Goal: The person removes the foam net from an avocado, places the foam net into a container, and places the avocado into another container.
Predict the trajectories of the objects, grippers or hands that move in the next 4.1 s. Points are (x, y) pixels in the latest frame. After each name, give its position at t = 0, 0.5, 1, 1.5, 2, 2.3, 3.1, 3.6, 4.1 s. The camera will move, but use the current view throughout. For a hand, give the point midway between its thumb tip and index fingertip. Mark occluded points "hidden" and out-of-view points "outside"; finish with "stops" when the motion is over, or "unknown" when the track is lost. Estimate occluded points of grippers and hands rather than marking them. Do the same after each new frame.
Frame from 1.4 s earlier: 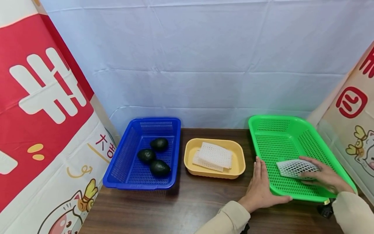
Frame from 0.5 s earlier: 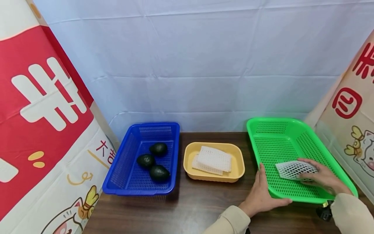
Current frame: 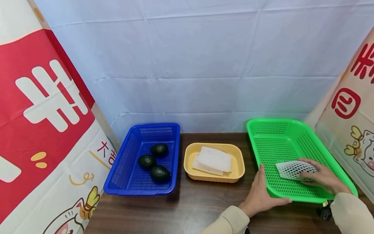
dark green avocado: (302, 171) (302, 170) (302, 168) (304, 165) (304, 161) (304, 159) (298, 155) (288, 157) (277, 162)
white foam net sleeve: (296, 170) (296, 170) (297, 168) (299, 164) (298, 160) (298, 158) (291, 154) (281, 156) (270, 161)
left hand: (278, 178) (278, 178) (278, 175) (276, 171) (266, 165) (260, 163) (252, 161) (250, 159) (247, 156)
right hand: (300, 167) (300, 166) (301, 164) (302, 160) (303, 158) (304, 156) (297, 153) (286, 155) (277, 161)

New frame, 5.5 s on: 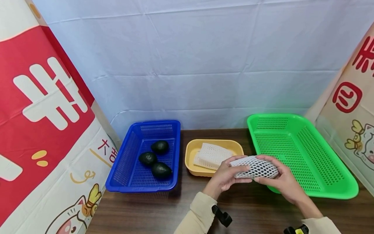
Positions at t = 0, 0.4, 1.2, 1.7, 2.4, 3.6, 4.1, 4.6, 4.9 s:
dark green avocado: (261, 169) (255, 170) (247, 171) (237, 177) (230, 188) (217, 204) (215, 206) stops
white foam net sleeve: (255, 168) (249, 169) (241, 170) (233, 176) (225, 187) (213, 203) (211, 206) stops
left hand: (253, 161) (250, 163) (240, 164) (233, 169) (225, 181) (213, 199) (211, 201) (208, 202) (197, 195)
right hand: (261, 167) (255, 168) (249, 167) (248, 175) (240, 186) (227, 201) (225, 202) stops

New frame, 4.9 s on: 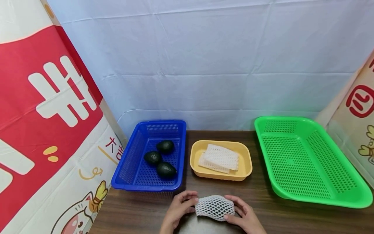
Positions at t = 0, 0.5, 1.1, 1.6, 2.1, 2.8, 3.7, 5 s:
dark green avocado: (217, 208) (216, 208) (216, 208) (215, 208) (213, 207) (209, 206) (206, 202) (196, 191)
white foam net sleeve: (214, 207) (213, 208) (213, 207) (214, 207) (216, 206) (221, 207) (226, 205) (239, 173)
left hand: (202, 196) (197, 206) (200, 205) (207, 206) (214, 207) (208, 205) (207, 200) (200, 188)
right hand: (228, 204) (230, 202) (229, 203) (231, 204) (232, 205) (238, 204) (245, 200) (259, 173)

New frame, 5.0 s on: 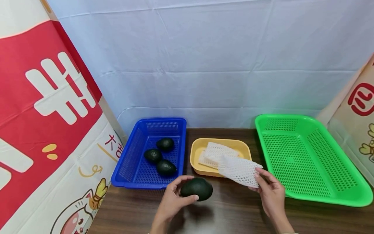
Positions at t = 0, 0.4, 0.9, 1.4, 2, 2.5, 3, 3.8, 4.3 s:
dark green avocado: (196, 189) (169, 172) (150, 163) (144, 161) (144, 165) (145, 166) (145, 171) stops
white foam net sleeve: (240, 171) (237, 164) (233, 160) (228, 155) (221, 152) (220, 154) stops
left hand: (200, 187) (173, 171) (154, 161) (149, 159) (152, 163) (153, 165) (151, 171) stops
right hand: (259, 172) (256, 167) (251, 164) (245, 156) (235, 151) (229, 153) stops

